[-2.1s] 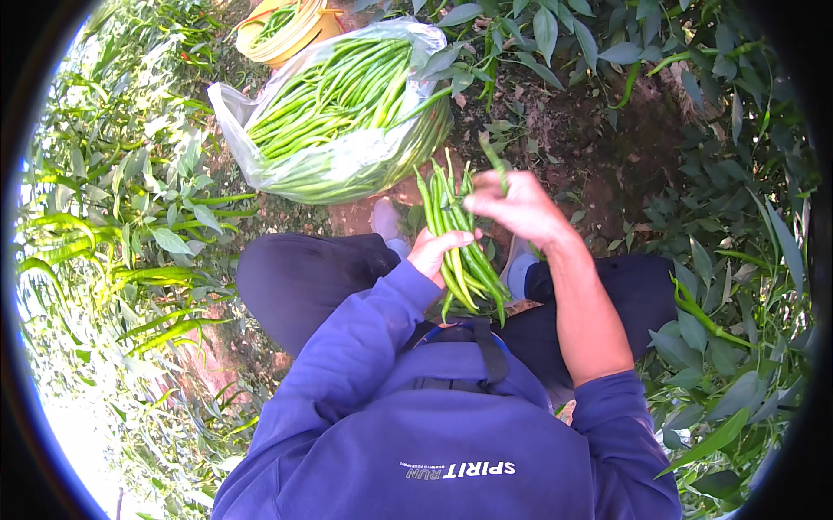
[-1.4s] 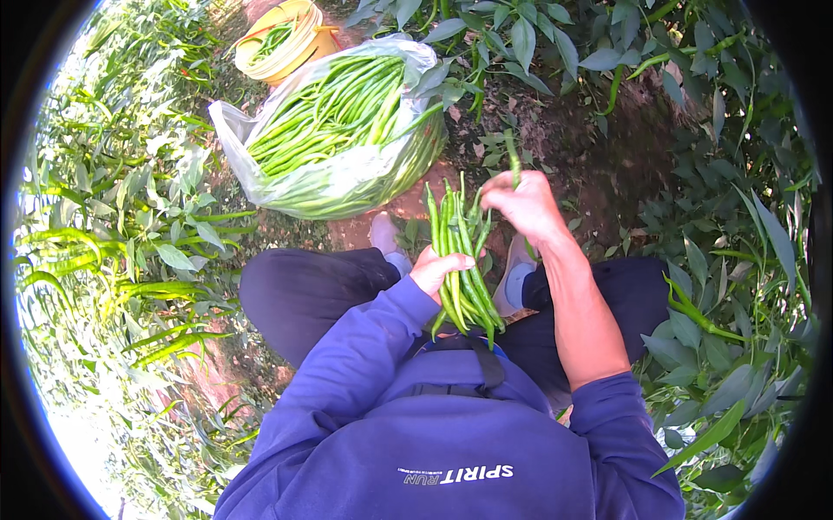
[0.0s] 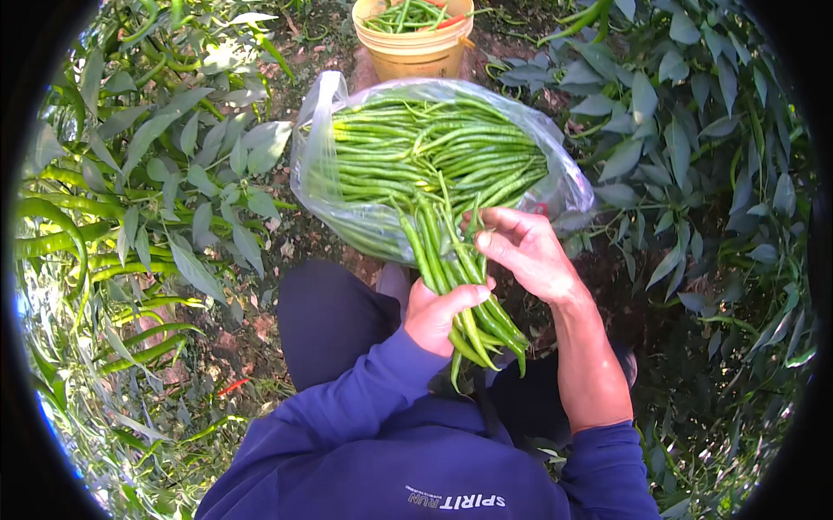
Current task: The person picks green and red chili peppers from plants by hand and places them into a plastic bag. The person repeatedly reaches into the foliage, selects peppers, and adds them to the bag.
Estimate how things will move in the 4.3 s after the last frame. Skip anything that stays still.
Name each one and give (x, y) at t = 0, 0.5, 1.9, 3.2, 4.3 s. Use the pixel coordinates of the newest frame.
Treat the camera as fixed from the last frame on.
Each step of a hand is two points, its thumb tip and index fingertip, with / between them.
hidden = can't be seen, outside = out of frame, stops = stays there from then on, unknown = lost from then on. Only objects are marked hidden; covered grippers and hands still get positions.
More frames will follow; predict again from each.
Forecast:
bunch of green chili peppers: (456, 286) (491, 344) (484, 336) stops
curved green chili pepper: hidden hidden (585, 329) (559, 298) (544, 338)
slender green chili pepper: hidden hidden (601, 236) (561, 276) (540, 349)
left hand: (481, 294)/(482, 267) (505, 348)/(510, 321) (501, 335)/(503, 316) (495, 337)/(495, 312) (495, 342)/(498, 320)
right hand: (476, 230)/(471, 223) (550, 288)/(551, 290) (620, 246)/(612, 242) (647, 265)/(641, 240) (621, 268)/(597, 263)

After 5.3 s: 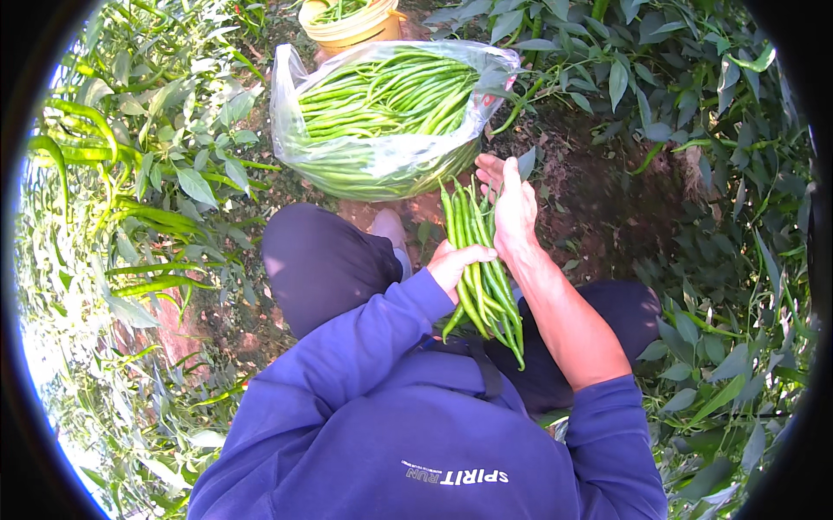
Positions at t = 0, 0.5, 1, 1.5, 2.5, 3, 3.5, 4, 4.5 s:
bunch of green chili peppers: (479, 264) (459, 242) (461, 256) (471, 272) (371, 52) (408, 64) (432, 61) (414, 59) hidden
clear plastic bag of green chilies: (384, 117) (384, 117) (384, 117) (384, 117) (384, 117) (398, 110) (410, 105) stops
left hand: (490, 255)/(495, 241) (475, 247)/(479, 224) (463, 275)/(477, 251) (460, 296)/(493, 263) (368, 90)/(361, 38) (389, 96)/(406, 54) (413, 75)/(436, 46) (402, 59)/(381, 51) (432, 61)/(423, 53)
right hand: (517, 157)/(483, 160) (470, 225)/(473, 194) (462, 216)/(452, 204) (458, 221)/(442, 208) (472, 56)/(507, 25) (506, 33)/(501, 39) (511, 32)/(507, 38) (516, 36)/(518, 37) (518, 38)/(518, 36)

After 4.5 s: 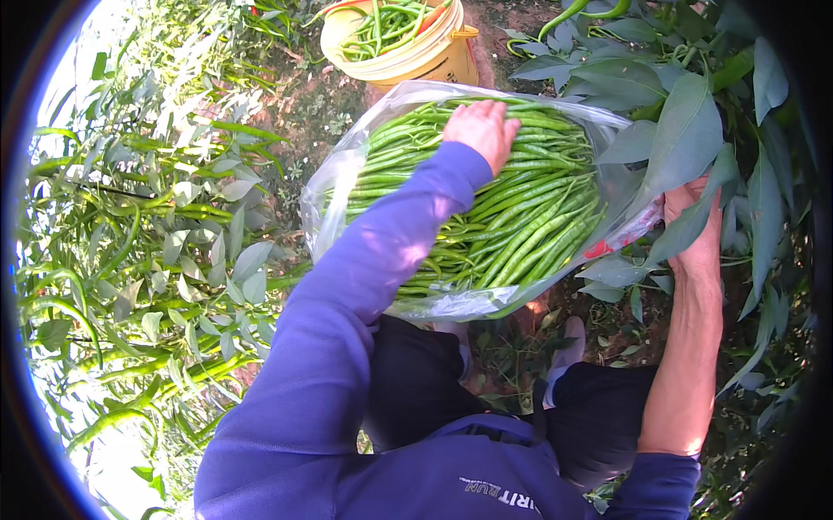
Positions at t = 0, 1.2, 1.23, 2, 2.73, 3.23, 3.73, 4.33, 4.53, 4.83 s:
clear plastic bag of green chilies: (475, 201) (479, 203) (476, 201) (479, 208) (480, 208) (485, 208) (475, 213) (470, 231) (461, 229) (455, 250)
left hand: (516, 134)/(501, 113) (533, 173)/(530, 129) (537, 172)/(532, 126) (534, 127)/(488, 96) (539, 115)/(497, 92) (523, 127)/(512, 103) (518, 139)/(518, 120) (483, 175)/(452, 136) (537, 277)/(523, 253) (560, 382)/(551, 353)
right hand: (657, 166)/(657, 155) (650, 164)/(652, 158) (647, 168)/(649, 158) (643, 161)/(643, 175) (640, 161)/(639, 166) (645, 167)/(637, 175) (641, 172)/(635, 173) (618, 179)/(619, 173) (601, 187)/(598, 192) (604, 198)/(597, 198)

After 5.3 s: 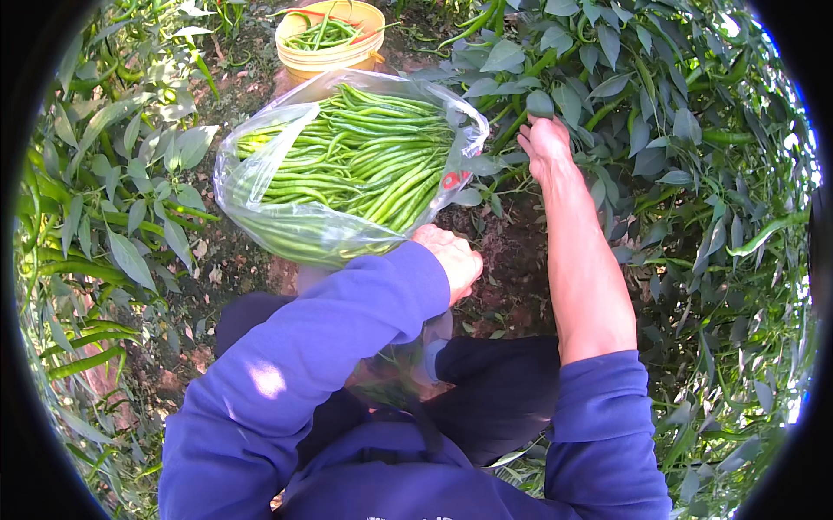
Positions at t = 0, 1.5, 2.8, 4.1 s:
long green chili pepper: hidden (505, 216) (449, 167) (410, 158)
small green chili pepper: hidden hidden (515, 217) (494, 198)
left hand: (468, 292)/(465, 268) (517, 232)/(506, 233) (469, 193)/(470, 207) (431, 172)/(431, 181)
right hand: (529, 112)/(530, 108) (548, 141)/(523, 137) (562, 137)/(563, 135) (514, 158)/(509, 154)

